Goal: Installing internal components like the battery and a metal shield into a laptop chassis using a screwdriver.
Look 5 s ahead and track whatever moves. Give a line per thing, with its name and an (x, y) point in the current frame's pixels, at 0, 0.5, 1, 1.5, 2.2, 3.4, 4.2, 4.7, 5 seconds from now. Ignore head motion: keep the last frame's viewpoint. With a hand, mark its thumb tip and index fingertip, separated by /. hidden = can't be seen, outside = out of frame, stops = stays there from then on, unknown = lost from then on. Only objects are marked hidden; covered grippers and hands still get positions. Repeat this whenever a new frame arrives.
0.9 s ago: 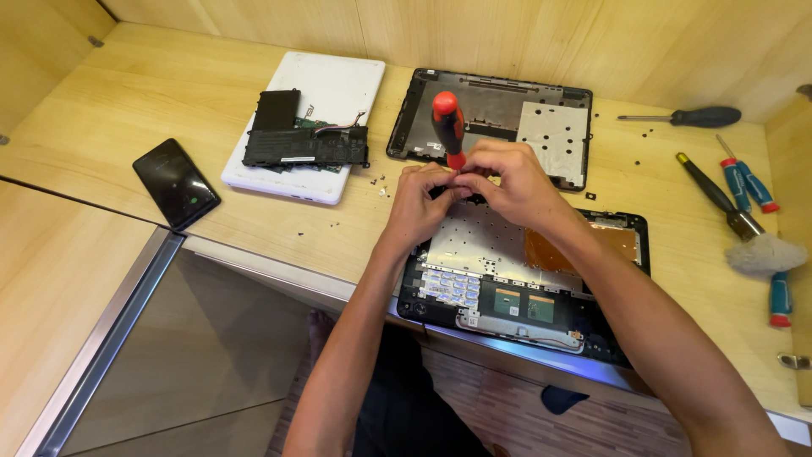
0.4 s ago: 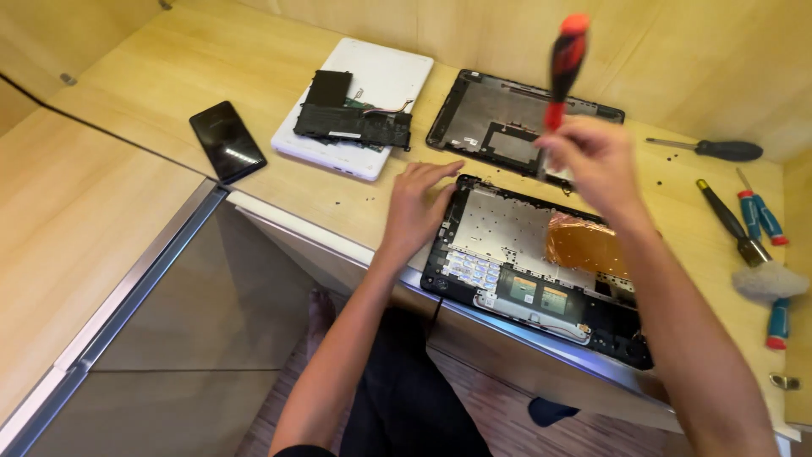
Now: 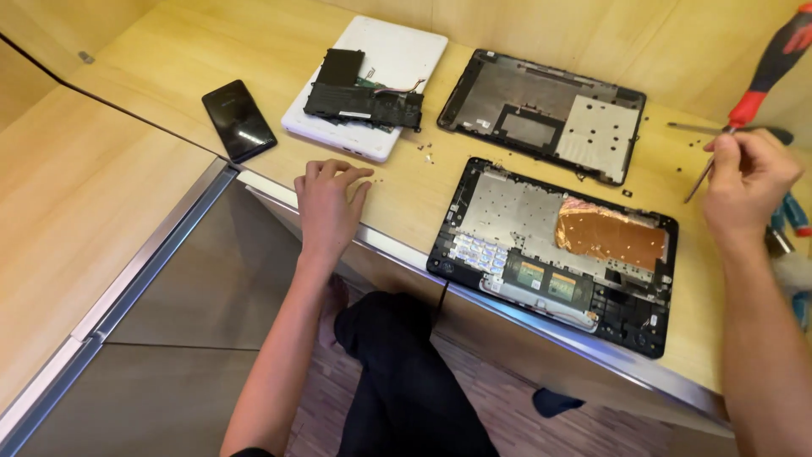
red and black screwdriver: (755, 96) (750, 102) (798, 121) (762, 127) (739, 155) (777, 122) (727, 147) (718, 152) (717, 152)
left hand: (367, 183)/(372, 172) (383, 171)/(382, 174) (635, 212)/(633, 209) (640, 221)/(632, 220) (625, 223)/(620, 225) (629, 228)/(635, 231) (636, 226)/(642, 221) (634, 227)/(636, 223) (635, 229)/(633, 221)
right hand: (726, 135)/(708, 151) (732, 139)/(714, 152) (753, 142)/(736, 147) (737, 139)/(724, 145) (758, 137)/(743, 143) (739, 146)/(728, 153) (682, 186)/(682, 172) (677, 190)/(675, 175) (675, 191)/(675, 176)

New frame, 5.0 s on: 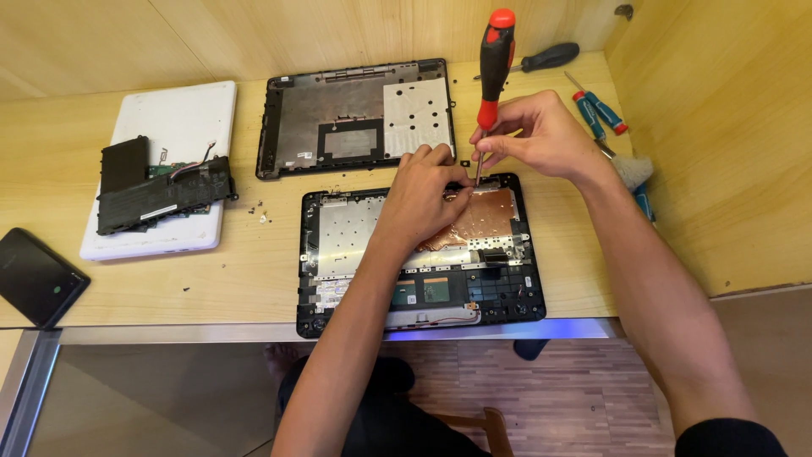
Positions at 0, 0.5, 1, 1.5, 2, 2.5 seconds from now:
red and black screwdriver: (490, 102) (491, 105) (492, 115) (489, 119) (497, 124) (501, 113)
left hand: (470, 196)/(465, 190) (467, 195)/(467, 189) (468, 191)/(470, 184) (486, 180)/(483, 170) (487, 184)/(488, 174) (490, 185)/(487, 175)
right hand: (476, 151)/(471, 137) (477, 155)/(472, 139) (478, 164)/(471, 148) (473, 166)/(472, 151) (476, 171)/(478, 167) (478, 168)/(478, 158)

